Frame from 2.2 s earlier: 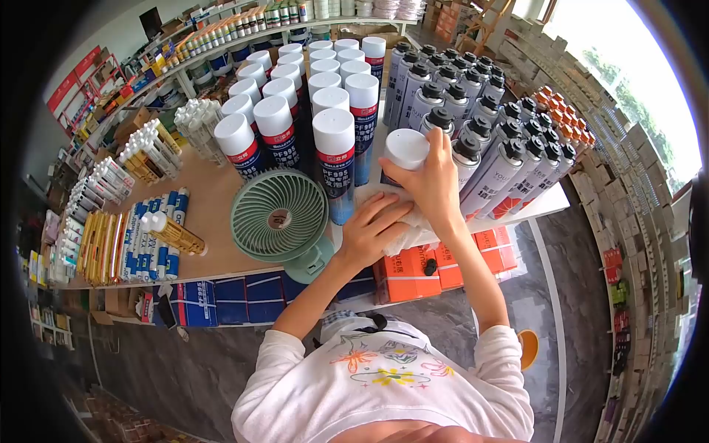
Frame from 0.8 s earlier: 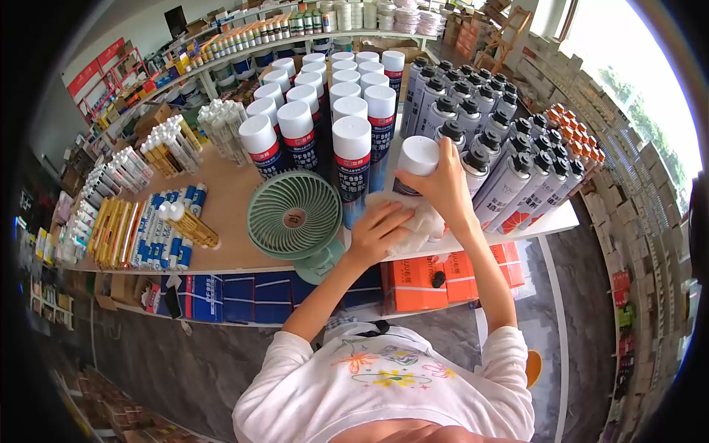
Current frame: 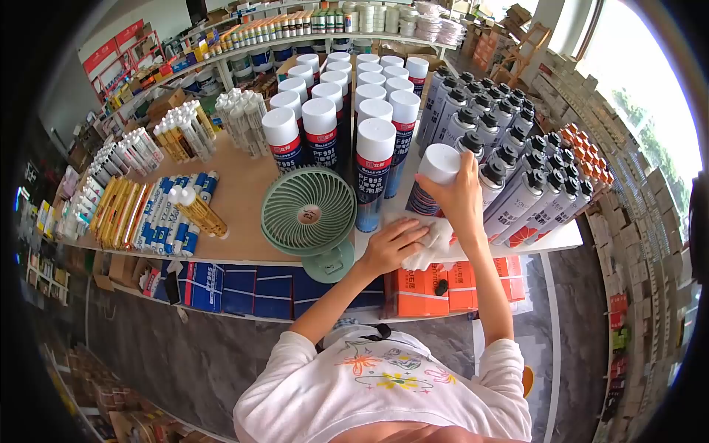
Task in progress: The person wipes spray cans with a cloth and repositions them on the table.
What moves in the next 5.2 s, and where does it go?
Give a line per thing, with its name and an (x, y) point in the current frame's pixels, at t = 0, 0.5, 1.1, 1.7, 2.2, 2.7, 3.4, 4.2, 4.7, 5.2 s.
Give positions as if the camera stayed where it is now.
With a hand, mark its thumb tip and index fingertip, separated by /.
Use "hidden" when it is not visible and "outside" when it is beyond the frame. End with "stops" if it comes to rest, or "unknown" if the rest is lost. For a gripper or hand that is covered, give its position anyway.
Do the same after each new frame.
blue spray can with white cap: (430, 188) (431, 191) (433, 191) (422, 178) (422, 175) (424, 173) (426, 189) (427, 189) (438, 178) (430, 173)
off-white cloth: (428, 244) (421, 247) (415, 247) (422, 215) (421, 217) (422, 216) (405, 248) (411, 251) (437, 214) (431, 217)
left hand: (417, 246)/(418, 244) (417, 255)/(416, 250) (409, 257)/(407, 250) (421, 226)/(420, 223) (422, 222)/(422, 220) (419, 224)/(422, 221) (395, 258)/(398, 253) (401, 260)/(402, 257) (429, 228)/(428, 225) (422, 224)/(427, 220)
right hand: (418, 177)/(459, 158) (424, 182)/(463, 153) (438, 189)/(437, 142) (412, 177)/(436, 143) (411, 174)/(439, 141) (414, 169)/(442, 138) (419, 179)/(442, 136) (426, 183)/(445, 143) (425, 174)/(439, 134) (418, 156)/(440, 130)

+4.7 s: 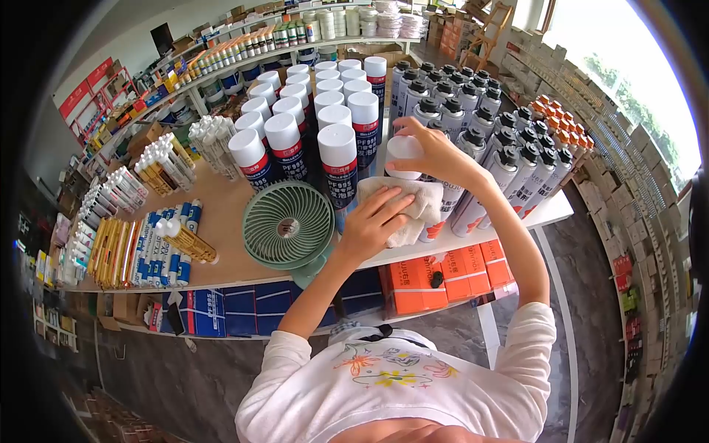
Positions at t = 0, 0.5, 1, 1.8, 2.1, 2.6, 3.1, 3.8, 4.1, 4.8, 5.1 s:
blue spray can with white cap: (402, 172) (395, 169) (391, 163) (397, 187) (400, 179) (400, 181) (399, 179) (399, 180) (399, 180) (399, 171) (401, 172)
off-white cloth: (408, 208) (402, 211) (398, 204) (397, 250) (408, 220) (405, 225) (402, 228) (403, 229) (404, 227) (405, 208) (404, 214)
left hand: (402, 223)/(400, 220) (394, 221)/(398, 216) (394, 209)/(395, 206) (393, 259)/(395, 254) (391, 225)/(397, 222) (392, 228)/(395, 223) (393, 234)/(396, 230) (396, 236)/(399, 234) (396, 239)/(400, 235) (403, 211)/(400, 211) (401, 225)/(401, 224)
right hand: (388, 171)/(398, 128) (380, 154)/(398, 124) (376, 146)/(397, 120) (382, 145)/(407, 121) stops

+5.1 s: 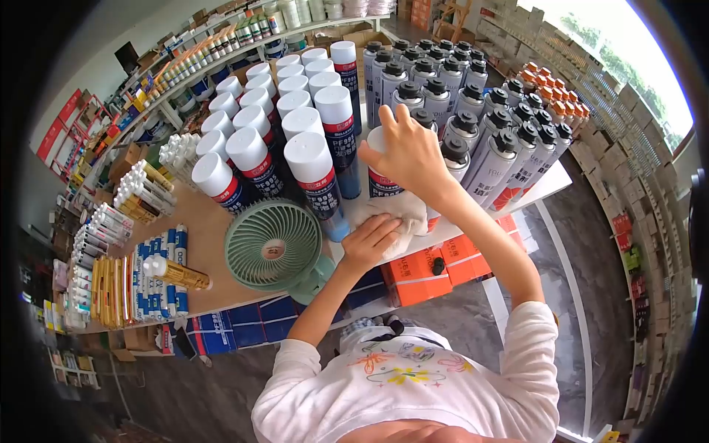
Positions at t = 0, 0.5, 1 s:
blue spray can with white cap: (385, 177) (386, 193) (385, 192)
off-white cloth: (395, 219) (388, 247) (386, 264)
left hand: (393, 232)/(393, 231) (381, 252)/(383, 248) (382, 270)/(382, 265)

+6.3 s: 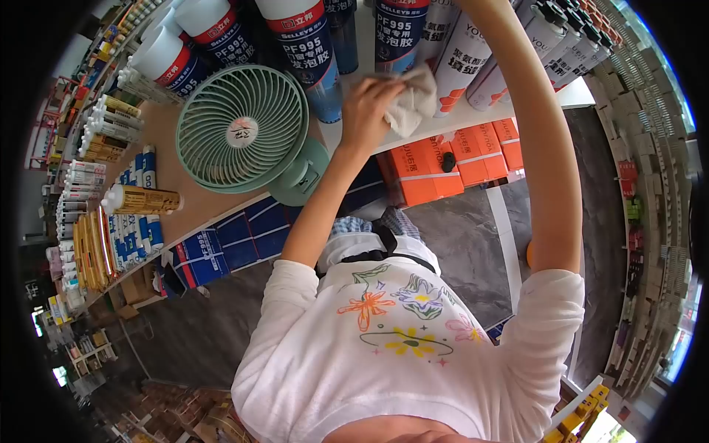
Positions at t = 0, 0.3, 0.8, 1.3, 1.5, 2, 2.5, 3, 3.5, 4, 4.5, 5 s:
blue spray can with white cap: hidden (400, 17) (397, 26) (396, 3) (398, 14) (397, 30) (400, 29) (410, 19) (397, 20) (390, 22) (392, 30) (392, 30)
off-white cloth: hidden (412, 66) (405, 94) (409, 35) (409, 59) (405, 119) (395, 126) (404, 130) (404, 130) (404, 130) (404, 130) (397, 127)

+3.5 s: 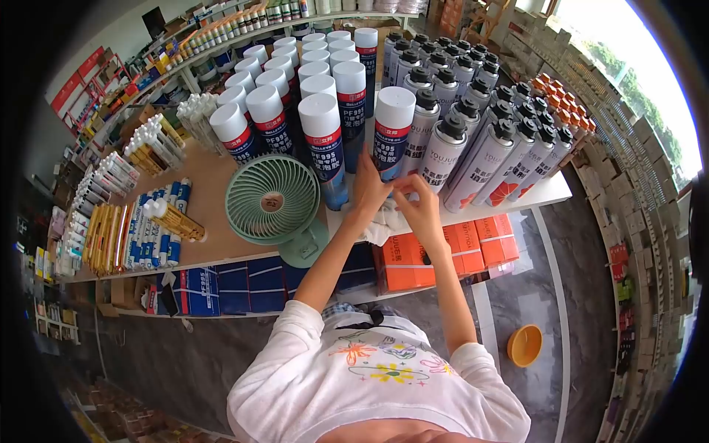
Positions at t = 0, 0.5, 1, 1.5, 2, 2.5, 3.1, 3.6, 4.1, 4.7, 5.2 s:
off-white cloth: (383, 223) (383, 223) (383, 223) (378, 221) (384, 232) (388, 230) (395, 240) (396, 238) (387, 246) (374, 223) (383, 249)
left hand: (400, 179)/(363, 141) (394, 186)/(365, 144) (380, 209)/(353, 175) (369, 226)/(365, 206) (367, 225)/(365, 229) (365, 226)/(364, 233) (378, 248)/(377, 233) (376, 240)/(377, 225) (358, 235)/(369, 217) (373, 234)/(356, 221) (372, 253)/(365, 216)
right hand: (395, 191)/(398, 185) (385, 205)/(386, 202) (391, 225)/(392, 223) (386, 246)/(387, 246) (390, 244)/(384, 242) (406, 242)/(406, 241) (418, 233)/(409, 238) (419, 249)/(417, 256) (406, 242)/(419, 217) (410, 237)/(387, 239) (413, 234)/(388, 230)

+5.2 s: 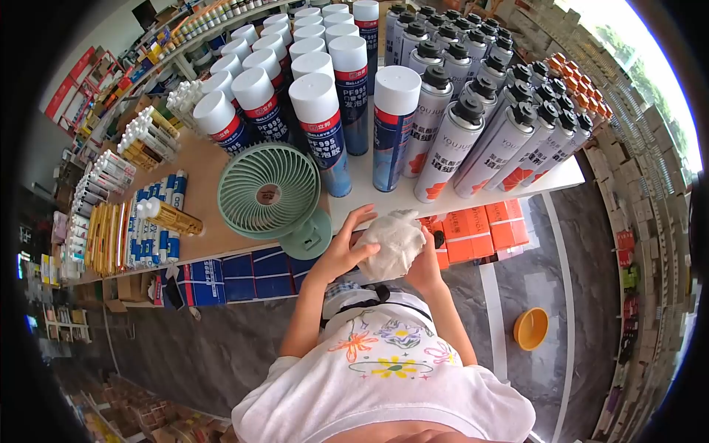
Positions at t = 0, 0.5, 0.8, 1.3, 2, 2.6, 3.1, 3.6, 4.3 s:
blue spray can with white cap: (391, 133) (391, 133) (391, 133) (395, 115) (400, 117) (402, 124) (397, 132) (383, 131) (382, 132)
off-white cloth: (390, 246) (386, 243) (378, 233) (403, 161) (401, 156) (382, 165) (367, 164) (375, 207) (377, 225)
left hand: (378, 248)/(370, 207) (367, 253)/(385, 228) (374, 261)/(370, 212) (384, 176)/(394, 151) (384, 175)/(394, 155) (383, 173)/(368, 154) (370, 174)/(358, 159) (369, 219)/(363, 203) (369, 236)/(367, 221)
right hand: (422, 226)/(395, 220) (405, 212)/(405, 215) (432, 158)/(435, 144) (383, 97)/(385, 68) (384, 90)/(399, 65) (395, 102)/(399, 72) (396, 119)/(385, 87) (387, 102)/(369, 77) (375, 96)/(402, 64)

